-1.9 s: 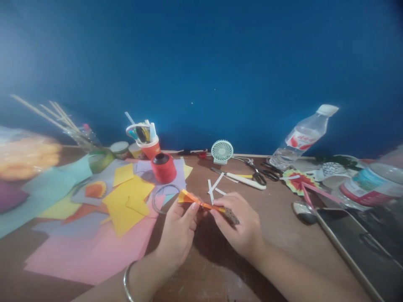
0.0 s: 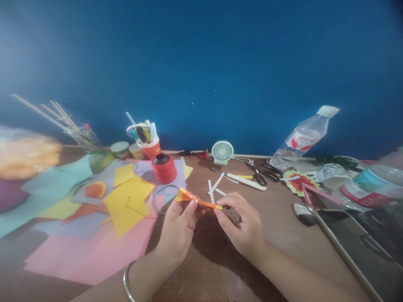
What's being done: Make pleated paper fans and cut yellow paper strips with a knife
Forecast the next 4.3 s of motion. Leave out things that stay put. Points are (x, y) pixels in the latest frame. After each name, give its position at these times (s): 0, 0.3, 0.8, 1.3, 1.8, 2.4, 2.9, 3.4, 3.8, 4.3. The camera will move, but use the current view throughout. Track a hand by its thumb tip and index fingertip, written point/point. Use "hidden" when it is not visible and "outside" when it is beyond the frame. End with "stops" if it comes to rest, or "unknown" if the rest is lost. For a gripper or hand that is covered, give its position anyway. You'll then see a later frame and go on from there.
orange and yellow pleated paper fan: (201, 202) (201, 202) (200, 203) (200, 201) (199, 199) (203, 205) (205, 209) (202, 205) (203, 207) (208, 219)
left hand: (197, 199)/(195, 198) (197, 199)/(195, 198) (198, 200)/(197, 198) (196, 200)/(194, 198) (195, 199)/(193, 196) (203, 205)/(201, 202) (208, 213)/(205, 210) (200, 204)/(200, 200) (201, 203)/(201, 200) (209, 210)/(213, 210)
right hand: (220, 211)/(218, 208) (220, 211)/(218, 209) (220, 213)/(216, 213) (221, 210)/(222, 206) (217, 211)/(215, 209) (212, 211)/(208, 209) (215, 214)/(215, 219) (210, 212)/(209, 208) (220, 208)/(213, 204) (212, 210)/(211, 203)

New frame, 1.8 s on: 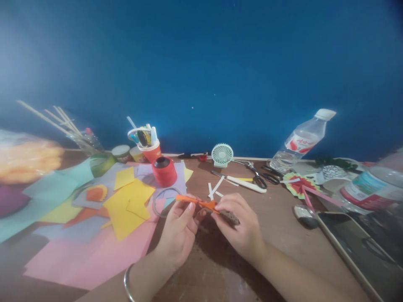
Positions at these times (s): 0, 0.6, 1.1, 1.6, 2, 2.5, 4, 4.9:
orange and yellow pleated paper fan: (200, 202) (204, 208) (206, 212) (203, 208) (204, 210) (208, 223) stops
left hand: (195, 202)/(194, 199) (203, 209)/(201, 205) (208, 216)/(206, 213) (201, 207)/(200, 203) (201, 206)/(202, 203) (209, 213)/(214, 214) (214, 217)/(208, 220) (213, 216)/(207, 220)
right hand: (217, 214)/(215, 212) (213, 214)/(208, 212) (216, 217)/(215, 223) (210, 216)/(209, 211) (220, 212)/(213, 207) (212, 214)/(211, 207) (213, 214)/(217, 215) (213, 214)/(213, 214)

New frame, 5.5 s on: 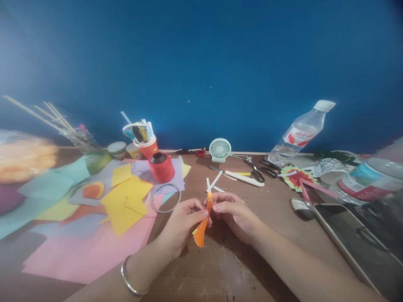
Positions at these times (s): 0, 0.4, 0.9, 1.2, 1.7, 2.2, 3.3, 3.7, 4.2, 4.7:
orange and yellow pleated paper fan: (205, 220) (206, 221) (207, 218) (200, 213) (199, 206) (204, 202) stops
left hand: (210, 211)/(204, 215) (211, 213)/(207, 216) (211, 212)/(206, 212) (205, 205)/(201, 198) (198, 201)/(192, 199) (201, 203)/(199, 200) (202, 206)/(199, 200) (203, 206)/(201, 201) (203, 205)/(204, 205) (203, 205)/(204, 206)
right hand: (214, 210)/(210, 207) (210, 206)/(212, 207) (220, 197)/(210, 199) (216, 202)/(213, 196) (203, 224)/(199, 212) (209, 206)/(210, 203) (207, 206)/(208, 207) (207, 205)/(208, 210) (206, 207)/(204, 208) (205, 208)/(205, 211)

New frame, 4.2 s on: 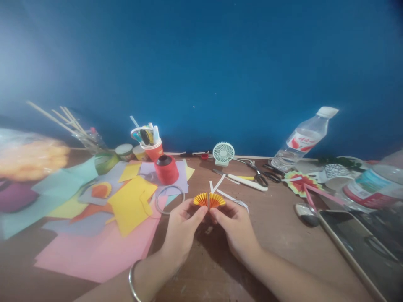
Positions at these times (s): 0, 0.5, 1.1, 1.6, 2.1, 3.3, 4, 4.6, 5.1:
orange and yellow pleated paper fan: (209, 200) (209, 201) (209, 201) (209, 201) (211, 203) (212, 204) (220, 215) (215, 207) (211, 207)
left hand: (208, 207)/(208, 207) (207, 207)/(208, 208) (208, 208)/(209, 210) (208, 209)/(207, 209) (211, 212)/(210, 207) (217, 218)/(211, 220) (217, 230)/(216, 228) (205, 209)/(207, 207) (201, 208)/(203, 208)
right hand: (210, 209)/(208, 210) (209, 210)/(209, 213) (209, 210)/(211, 216) (211, 210)/(212, 214) (213, 212)/(215, 212) (216, 216)/(208, 215) (222, 233)/(209, 191) (213, 234)/(212, 195) (214, 213)/(212, 201)

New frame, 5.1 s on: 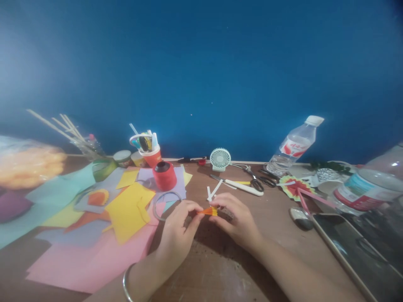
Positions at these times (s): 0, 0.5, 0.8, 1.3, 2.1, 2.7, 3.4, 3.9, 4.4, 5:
orange and yellow pleated paper fan: (209, 212) (210, 219) (210, 220) (209, 217) (207, 207) (202, 201) (202, 196) (204, 199) (207, 213) (208, 218)
left hand: (199, 213)/(201, 214) (203, 218)/(207, 221) (203, 220)/(207, 222) (201, 219)/(204, 221) (205, 214)/(206, 205) (198, 203)/(195, 201) (194, 200)/(194, 199) (197, 204)/(193, 197) (200, 215)/(205, 215) (202, 217)/(205, 218)
right hand: (211, 218)/(210, 206) (214, 217)/(211, 221) (215, 218)/(211, 224) (217, 216)/(212, 215) (210, 210)/(211, 198) (214, 205)/(217, 193) (216, 201)/(218, 192) (217, 203)/(217, 192) (213, 218)/(209, 214) (213, 214)/(211, 218)

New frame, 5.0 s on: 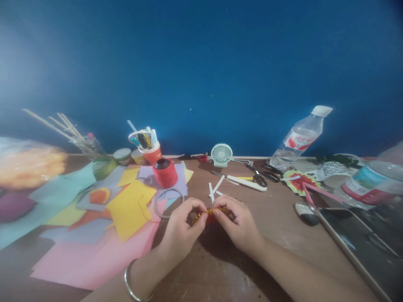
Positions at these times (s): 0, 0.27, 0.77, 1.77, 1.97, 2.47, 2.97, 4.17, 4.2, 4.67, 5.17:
orange and yellow pleated paper fan: (210, 215) (210, 216) (210, 215) (209, 213) (207, 211) (208, 209) (208, 209) (205, 203) (205, 201) (205, 198) (205, 198)
left hand: (204, 214)/(207, 215) (204, 213)/(205, 213) (207, 210)/(208, 209) (208, 208)/(208, 209) (210, 213)/(209, 210) (209, 212)/(207, 209) (208, 209)/(207, 207) (203, 205)/(200, 199) (202, 203)/(198, 198) (197, 197)/(194, 195) (199, 202)/(194, 192)
right hand: (215, 211)/(213, 215) (215, 210)/(214, 213) (214, 207)/(212, 208) (213, 204)/(214, 208) (212, 205)/(214, 208) (211, 210)/(211, 211) (212, 208)/(212, 209) (213, 203)/(212, 204) (214, 201)/(213, 203) (216, 199)/(215, 200) (219, 202)/(217, 200)

